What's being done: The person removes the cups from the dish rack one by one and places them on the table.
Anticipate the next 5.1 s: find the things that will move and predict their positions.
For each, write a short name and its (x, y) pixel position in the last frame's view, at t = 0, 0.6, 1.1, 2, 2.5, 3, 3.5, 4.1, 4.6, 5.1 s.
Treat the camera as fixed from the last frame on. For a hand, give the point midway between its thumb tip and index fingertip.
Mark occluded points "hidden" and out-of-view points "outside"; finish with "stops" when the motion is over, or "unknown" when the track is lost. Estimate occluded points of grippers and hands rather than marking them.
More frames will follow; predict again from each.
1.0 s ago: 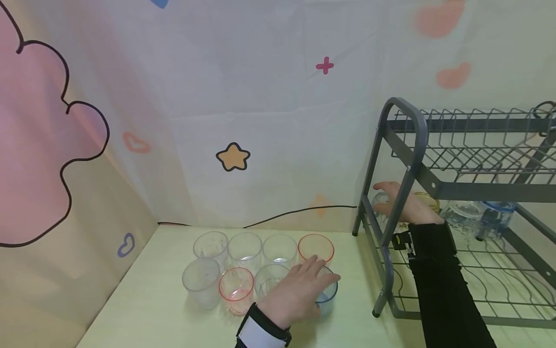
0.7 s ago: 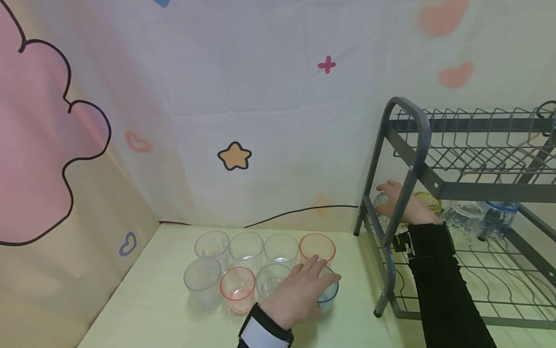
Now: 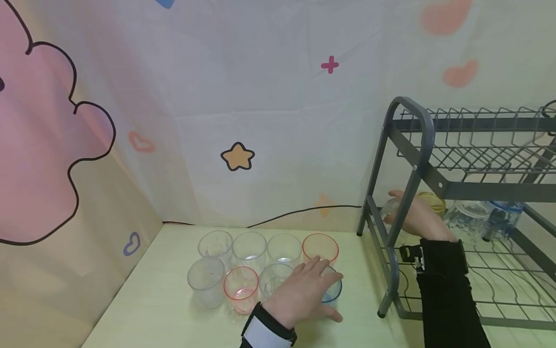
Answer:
clear faceted cup: (394, 213) (436, 219) (447, 229) (410, 250) (385, 258) (374, 265) (352, 269) (340, 273) (320, 284) (296, 301)
left hand: (340, 289) (344, 284) (347, 273) (361, 257) (361, 258) (360, 262) (346, 264) (337, 268) (320, 277) (300, 293)
right hand: (384, 203) (422, 205) (454, 211) (425, 232) (398, 244) (393, 250) (410, 237) (415, 220) (419, 208) (416, 203)

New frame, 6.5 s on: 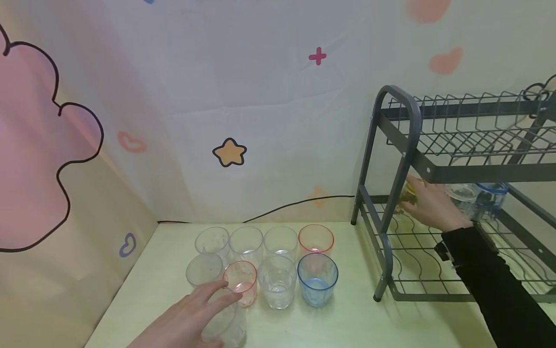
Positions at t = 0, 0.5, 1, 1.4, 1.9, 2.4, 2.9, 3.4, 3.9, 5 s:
clear faceted cup: (222, 324) (206, 315) (200, 316) (200, 318) (197, 319) (193, 320) stops
yellow translucent cup: (408, 195) (407, 198) (410, 197) (410, 198) (410, 199) (409, 201) (409, 206) (410, 207) (416, 211) (437, 224)
left hand: (239, 308) (228, 301) (225, 301) (222, 302) (219, 303) (215, 303) (215, 303) (219, 307) (228, 305) (276, 275)
right hand: (398, 188) (397, 191) (398, 193) (401, 193) (402, 195) (401, 196) (401, 197) (401, 197) (406, 197) (430, 211)

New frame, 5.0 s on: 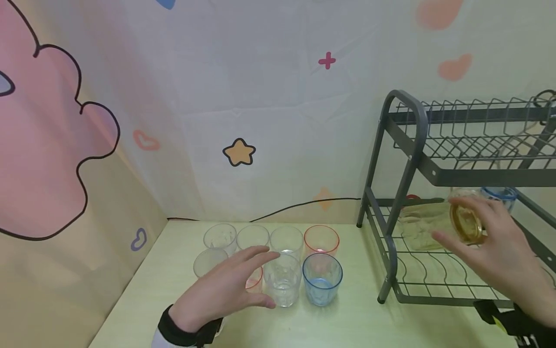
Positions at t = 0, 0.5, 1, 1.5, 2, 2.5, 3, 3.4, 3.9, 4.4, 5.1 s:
yellow translucent cup: (441, 225) (415, 235) (376, 249) (364, 252) (363, 253) (363, 254) (359, 255) (351, 261) (350, 277) (328, 274) (295, 317)
left hand: (282, 272) (313, 259) (329, 254) (326, 247) (333, 249) (340, 252) (343, 249) (346, 254) (349, 269) (337, 270) (314, 314)
right hand: (435, 213) (419, 224) (386, 235) (374, 238) (374, 236) (376, 236) (365, 243) (358, 247) (360, 261) (391, 260) (434, 224)

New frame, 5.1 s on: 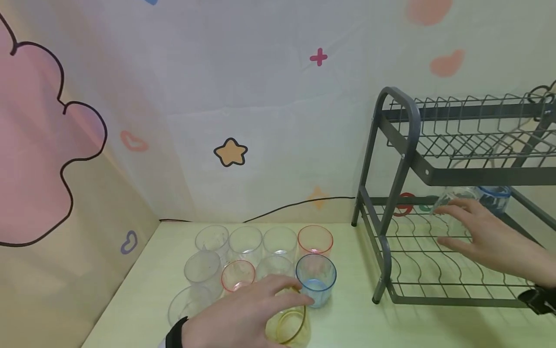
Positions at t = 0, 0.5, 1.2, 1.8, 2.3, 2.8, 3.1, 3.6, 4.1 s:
yellow translucent cup: (288, 322) (263, 333) (237, 332) (230, 326) (228, 323) (226, 322) stops
clear glass cup: (453, 202) (453, 202) (450, 206) (449, 206) (448, 206) (455, 214) (455, 216) (454, 225) (451, 227)
left hand: (307, 318) (292, 329) (271, 325) (263, 320) (259, 310) (255, 307) (259, 308) (260, 307) (264, 301)
right hand: (429, 223) (433, 215) (434, 202) (433, 197) (433, 198) (440, 201) (439, 205) stops

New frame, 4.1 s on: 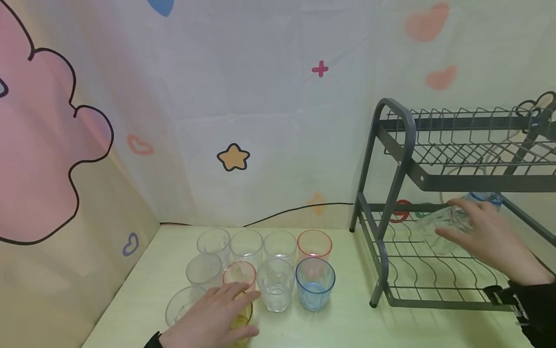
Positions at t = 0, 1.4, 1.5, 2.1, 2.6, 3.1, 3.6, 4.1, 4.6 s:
clear glass cup: (446, 229) (423, 229) (420, 229) (392, 234) (385, 233) (369, 229) (365, 229) (359, 231) (352, 242)
left hand: (265, 302) (324, 247) (329, 246) (353, 241) (362, 243) (351, 234) (349, 232) (343, 230) (347, 238)
right hand: (435, 211) (432, 212) (428, 212) (405, 214) (398, 213) (383, 211) (378, 212) (369, 219) (366, 224)

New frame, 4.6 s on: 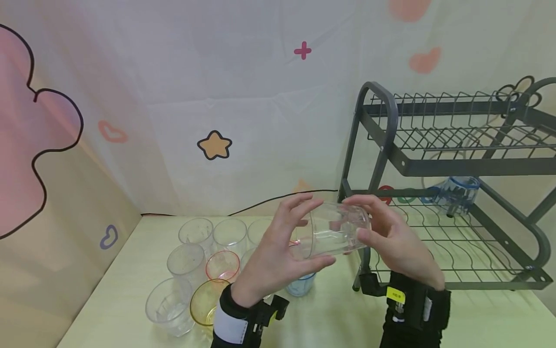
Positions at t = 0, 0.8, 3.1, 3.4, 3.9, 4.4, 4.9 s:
clear glass cup: (334, 230) (304, 256) (265, 314) (263, 314) stops
blue translucent cup: (458, 194) (458, 194) (444, 194) (445, 194) (444, 194) (435, 196) (427, 198)
left hand: (329, 227) (309, 249) (280, 306) (277, 309) (278, 310) (285, 308) (299, 299)
right hand: (348, 212) (387, 208) (442, 184) (445, 182) (442, 184) (425, 184) (429, 182)

